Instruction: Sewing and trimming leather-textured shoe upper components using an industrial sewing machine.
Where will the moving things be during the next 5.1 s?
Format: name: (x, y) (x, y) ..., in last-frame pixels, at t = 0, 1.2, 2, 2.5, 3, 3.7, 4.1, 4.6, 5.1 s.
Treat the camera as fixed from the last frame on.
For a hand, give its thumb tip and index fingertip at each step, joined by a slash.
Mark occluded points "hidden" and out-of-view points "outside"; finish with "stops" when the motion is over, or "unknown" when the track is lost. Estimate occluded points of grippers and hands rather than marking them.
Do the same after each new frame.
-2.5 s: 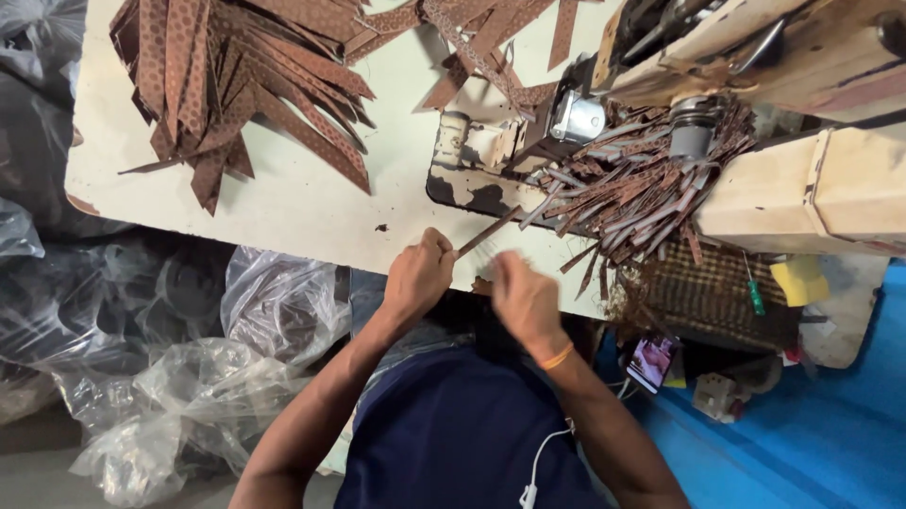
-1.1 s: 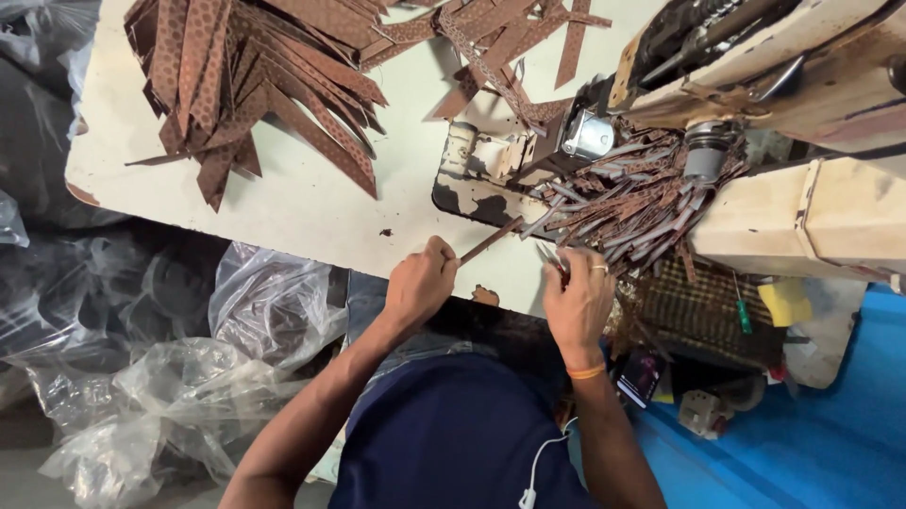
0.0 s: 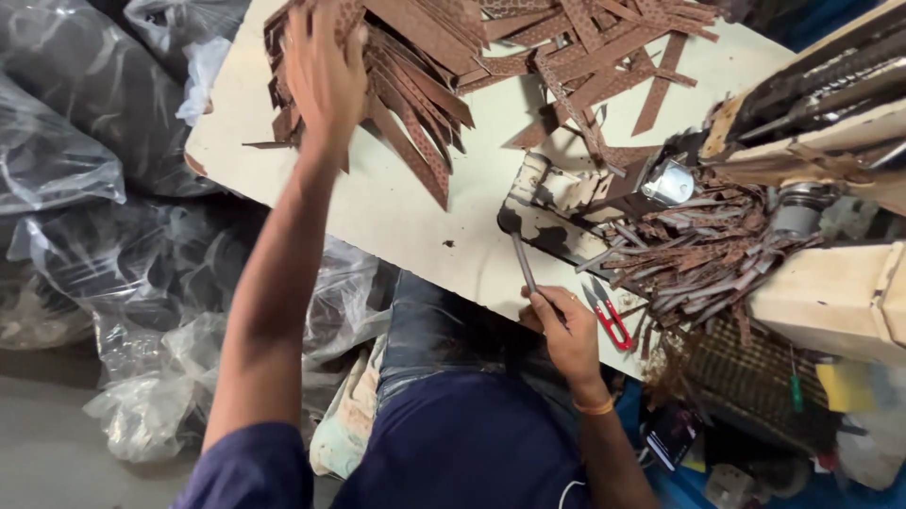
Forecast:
thin brown and grey strip: (527, 271) (617, 301) (630, 322) (621, 332) (631, 322) (674, 266) (660, 227) (656, 208) (670, 196)
V-shaped brown leather shoe upper: (337, 28) (620, 347) (613, 360) (609, 369) (615, 363) (642, 304) (670, 217) (671, 192) (684, 173)
left hand: (351, 31)/(328, 1) (578, 314)/(579, 305) (579, 339)/(580, 322) (574, 346)/(572, 330) (579, 337)/(572, 326) (613, 290)/(604, 242) (645, 204)/(624, 174) (638, 192)/(628, 170) (640, 183)/(645, 146)
right hand: (536, 296)/(528, 292) (575, 333)/(567, 313) (599, 321)/(597, 310) (601, 320)/(611, 308) (608, 294)/(626, 289) (596, 319)/(632, 289) (638, 241)/(666, 207) (645, 218)/(669, 182) (664, 192)/(682, 160)

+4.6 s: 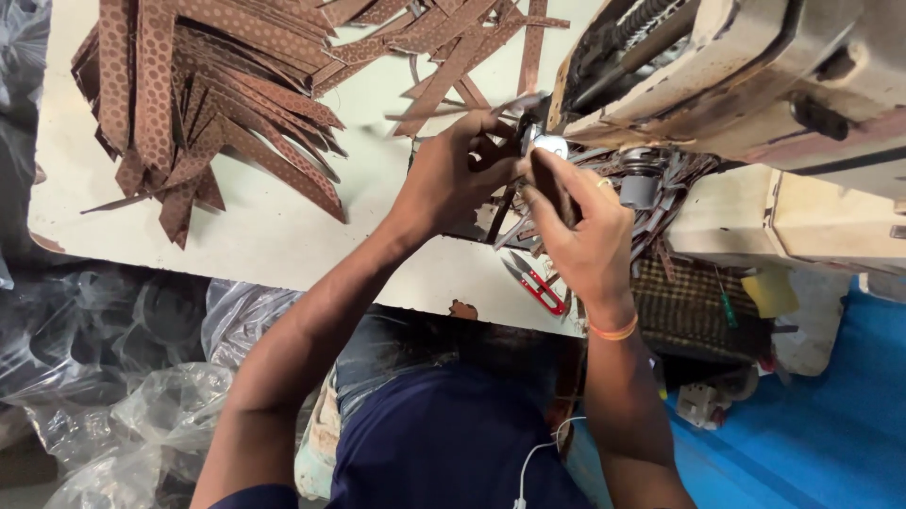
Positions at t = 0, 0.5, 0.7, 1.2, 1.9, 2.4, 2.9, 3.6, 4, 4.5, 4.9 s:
red thread snips: (538, 284) (538, 284) (538, 284) (534, 282) (500, 280) (472, 228) (515, 242) (516, 251) stops
thin brown and grey strip: (505, 205) (515, 188) (518, 193) (577, 175) (577, 175) (577, 175) (577, 175) (543, 180) (524, 183) (536, 143) (533, 58)
V-shaped brown leather shoe upper: (535, 170) (542, 147) (545, 150) (523, 174) (530, 169) (530, 169) (530, 169) (499, 127) (508, 102) (513, 94) (516, 36)
V-shaped brown leather shoe upper: (474, 99) (474, 99) (474, 99) (457, 140) (433, 195) (411, 219) (441, 15) hidden hidden hidden hidden
left hand: (521, 164)/(509, 141) (522, 154)/(519, 111) (519, 157)/(521, 113) (534, 199)/(501, 146) (444, 192)/(445, 177) (408, 233)/(411, 219) (478, 98)/(487, 75) (509, 179)/(509, 145) (519, 157)/(513, 124) (510, 121)/(526, 124) (514, 56)/(517, 78)
right hand: (530, 193)/(543, 150) (541, 163)/(550, 124) (543, 168)/(558, 128) (541, 290)/(553, 271) (502, 242)/(483, 260) (483, 202)/(455, 222) (504, 250)/(521, 234) (555, 202)/(546, 141) (664, 217)/(678, 200) unknown

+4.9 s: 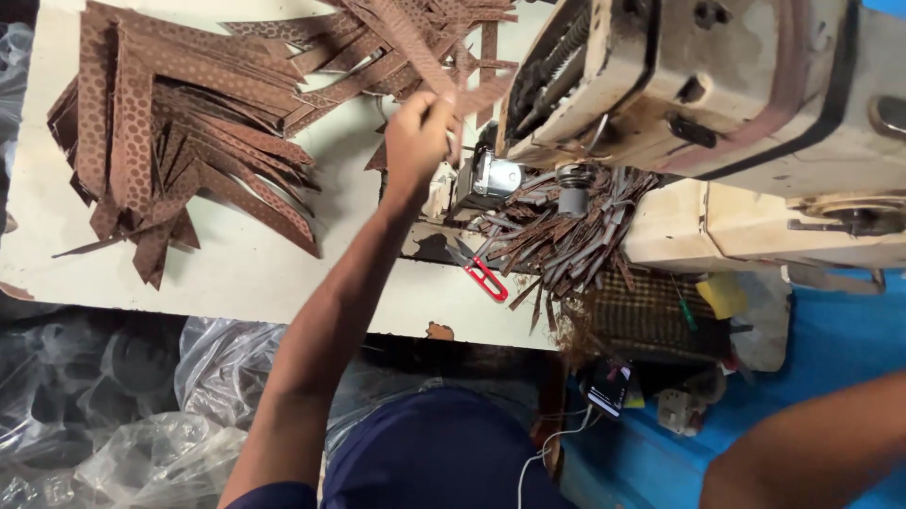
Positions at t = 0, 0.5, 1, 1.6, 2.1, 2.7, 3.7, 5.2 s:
red thread snips: (483, 274) (483, 274) (482, 277) (481, 279) (435, 308) (446, 317) (430, 320) hidden
thin brown and grey strip: (459, 106) (431, 199) (431, 199) (431, 199) (431, 199) (431, 199) (431, 199) hidden
V-shaped brown leather shoe upper: (444, 88) (435, 172) stops
thin brown and grey strip: hidden hidden (458, 289) (411, 298) (409, 300) (415, 303) (421, 290) (477, 268)
left hand: (449, 104)/(454, 122) (408, 228)/(427, 240) (454, 271)/(479, 293) (411, 304)/(411, 314) (392, 311)/(388, 321) (396, 317)/(388, 332) (393, 313)/(386, 328) (153, 127)/(141, 103)

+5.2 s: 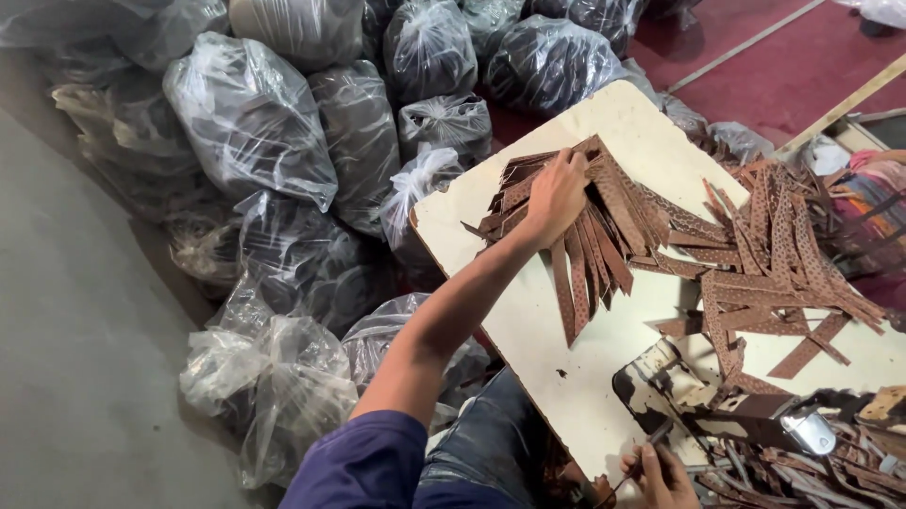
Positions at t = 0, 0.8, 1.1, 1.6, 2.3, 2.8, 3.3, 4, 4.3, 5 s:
thin brown and grey strip: (640, 460) (676, 463) (682, 477) (692, 497) (689, 498) (668, 484) (668, 461) (672, 494) (665, 502) (657, 508)
V-shaped brown leather shoe upper: (587, 163) (678, 501) outside outside outside (666, 507) (667, 500) outside outside outside
left hand: (575, 180)/(583, 165) (662, 459)/(661, 467) (656, 469)/(653, 470) (599, 422)/(605, 410) (633, 437)/(636, 438) (653, 479)/(654, 475) (665, 467)/(662, 466) outside/(662, 501) outside/(648, 498) outside/(646, 500)
right hand: (655, 450)/(647, 447) (666, 497)/(668, 472) (668, 506)/(665, 482) outside outside outside/(661, 493) (643, 502)/(645, 480) (668, 507)/(665, 504) outside/(683, 507) outside/(673, 502)

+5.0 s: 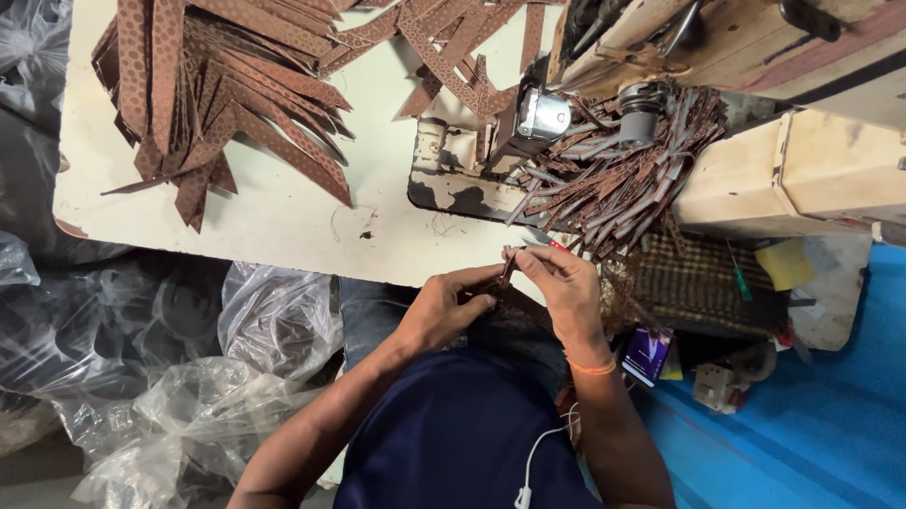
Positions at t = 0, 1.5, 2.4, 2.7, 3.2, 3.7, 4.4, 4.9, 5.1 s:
thin brown and grey strip: (507, 269) (495, 267) (497, 275) (501, 274) (511, 266) (513, 265) (495, 243) (502, 230) (507, 225)
V-shaped brown leather shoe upper: (515, 298) (495, 311) (497, 315) (499, 319) (512, 308) (515, 311) (497, 277) (502, 271) (518, 250)
left hand: (490, 300)/(500, 268) (490, 280)/(488, 272) (493, 284)/(491, 278) (497, 294)/(490, 292) (492, 290)/(494, 281) (504, 298)/(499, 282) (487, 272)/(479, 253) (491, 259)/(479, 232) (503, 238)/(484, 216)
right hand: (518, 263)/(513, 253) (503, 267)/(510, 254) (505, 265)/(507, 254) (509, 257)/(521, 245) (522, 241)/(536, 229) (526, 234)/(541, 223) (503, 269)/(498, 267) (490, 289)/(496, 257) (500, 275)/(526, 228)

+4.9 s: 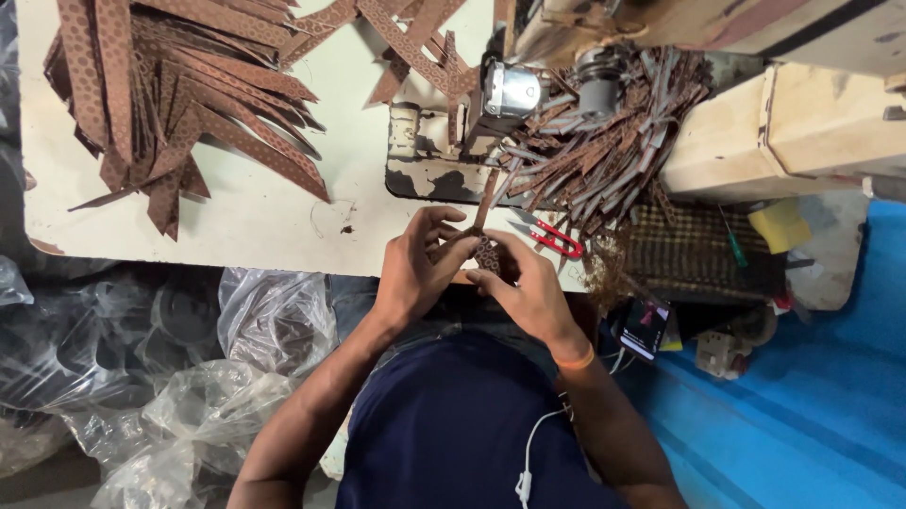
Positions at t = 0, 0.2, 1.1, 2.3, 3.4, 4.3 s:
red thread snips: (551, 238) (551, 238) (551, 238) (551, 238) (540, 237) (460, 187)
V-shaped brown leather shoe upper: (452, 85) (452, 85) (452, 85) (452, 85) (435, 107) outside
thin brown and grey strip: (483, 212) (485, 206) (470, 146) (488, 136) (535, 75) (535, 75)
V-shaped brown leather shoe upper: (486, 254) (498, 232) (494, 106) (506, 78) (492, 104) (492, 104)
left hand: (472, 243)/(458, 216) (481, 221)/(461, 200) (477, 95)/(471, 76) (478, 101)/(476, 52) (438, 124)/(442, 91) (269, 41)/outside
right hand: (473, 274)/(478, 240) (481, 259)/(503, 209) (486, 135)/(496, 82) (563, 149)/(586, 119) (531, 237)/(543, 226) (461, 189)/(448, 189)

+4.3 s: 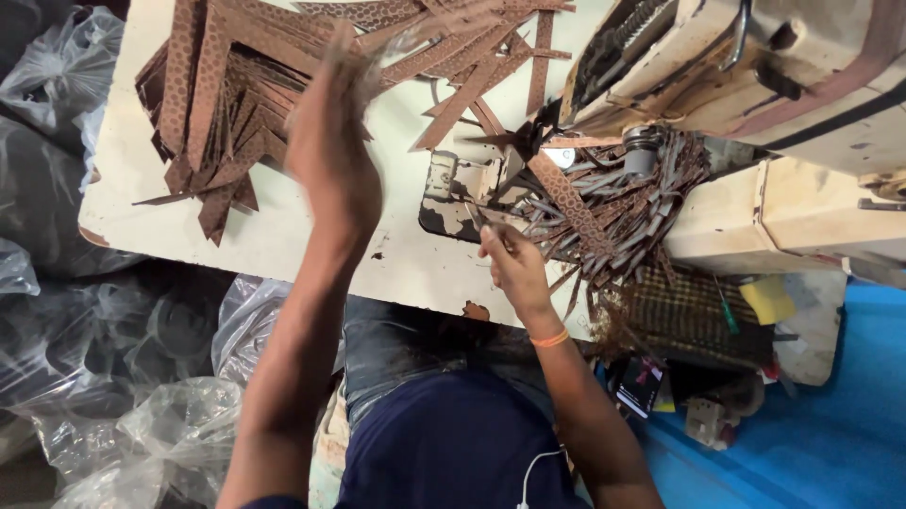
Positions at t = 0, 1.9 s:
red thread snips: (488, 230) (526, 247)
thin brown and grey strip: (573, 143) (526, 106)
V-shaped brown leather shoe upper: (535, 161) (519, 62)
left hand: (361, 95)/(361, 57) (516, 70)/(518, 99)

